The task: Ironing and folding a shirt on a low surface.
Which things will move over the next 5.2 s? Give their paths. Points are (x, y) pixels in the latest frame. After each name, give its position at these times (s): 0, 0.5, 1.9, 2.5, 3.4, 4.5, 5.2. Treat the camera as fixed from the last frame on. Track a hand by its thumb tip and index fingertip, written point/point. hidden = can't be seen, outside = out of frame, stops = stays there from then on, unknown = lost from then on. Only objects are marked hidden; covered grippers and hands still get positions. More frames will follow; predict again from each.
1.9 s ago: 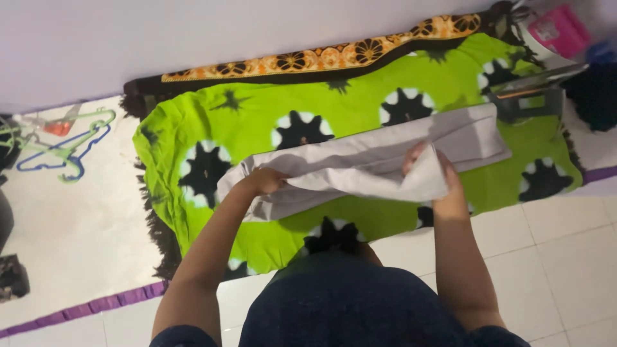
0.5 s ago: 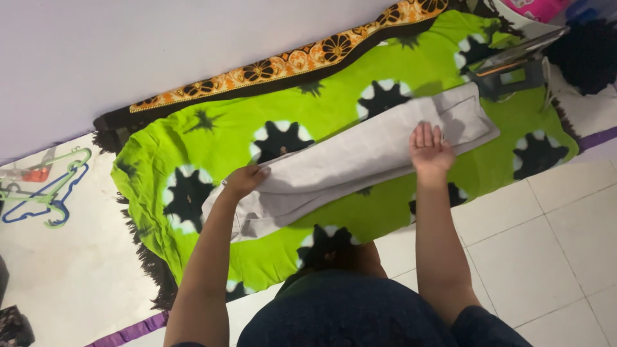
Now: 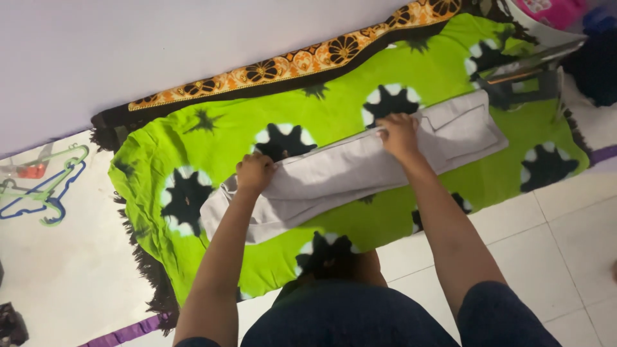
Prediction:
light grey shirt: (352, 166) (345, 174) (299, 193) (284, 196) (233, 214) (213, 228) (212, 230)
left hand: (274, 165)/(270, 161) (282, 173)/(276, 162) (379, 153)/(377, 145) (369, 175)/(363, 148) (213, 213)/(233, 204) (174, 238)/(178, 235) (212, 236)/(195, 213)
right hand: (381, 130)/(380, 122) (368, 134)/(372, 127) (399, 181)/(406, 169) (370, 173)/(368, 144) (268, 267)/(261, 261) (263, 239)/(245, 214) (228, 222)/(233, 194)

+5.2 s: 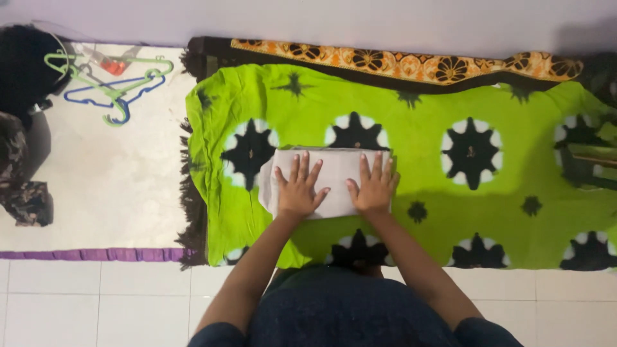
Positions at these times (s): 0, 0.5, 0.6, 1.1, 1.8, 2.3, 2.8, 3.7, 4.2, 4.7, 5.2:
light grey shirt: (330, 182) (321, 184) (338, 177) (537, 108) (502, 146) (485, 156) (493, 147) (474, 153) (491, 153) (494, 144) (480, 152)
grey clothes iron: (593, 165) (593, 165) (593, 165) (593, 165) (593, 165) outside (465, 166) (477, 152) (495, 132) (526, 99) outside
left hand: (328, 189)/(320, 160) (342, 179)/(312, 168) (343, 162)/(332, 157) (433, 118)/(474, 112) (433, 170)/(417, 174) (414, 186)/(410, 185) (423, 184)/(420, 185) (409, 178)/(409, 176) (459, 190)/(438, 155) (464, 199)/(447, 157) (433, 189)/(409, 180)
right hand: (348, 179)/(364, 155) (376, 177)/(372, 174) (384, 174)/(381, 168) (469, 183)/(478, 170) (481, 180)/(503, 157) outside (469, 163)/(486, 156) (478, 135)/(496, 136) (489, 121)/(510, 122) (513, 85)/(539, 85) outside

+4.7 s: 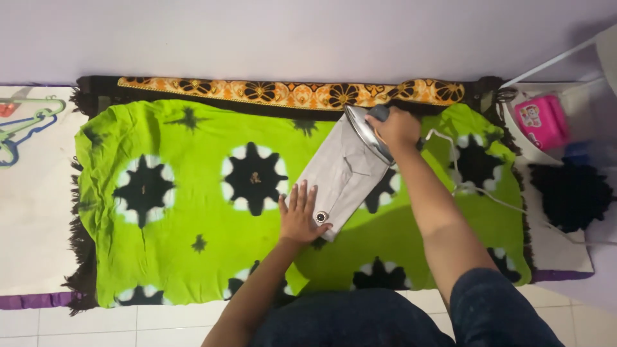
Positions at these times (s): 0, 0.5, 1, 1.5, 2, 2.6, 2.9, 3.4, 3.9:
light grey shirt: (342, 173) (346, 181) (343, 188) (262, 229) outside outside outside outside outside
grey clothes iron: (372, 131) (462, 148) (462, 193) (431, 201) hidden hidden hidden hidden hidden
left hand: (332, 226)/(312, 186) (311, 217)/(294, 209) (321, 216)/(309, 203) (237, 256)/(227, 240) outside outside outside outside outside
right hand: (365, 118)/(389, 117) (467, 142)/(469, 145) (452, 199)/(467, 198) (304, 194)/(293, 189) outside outside (36, 217)/(40, 209) outside outside

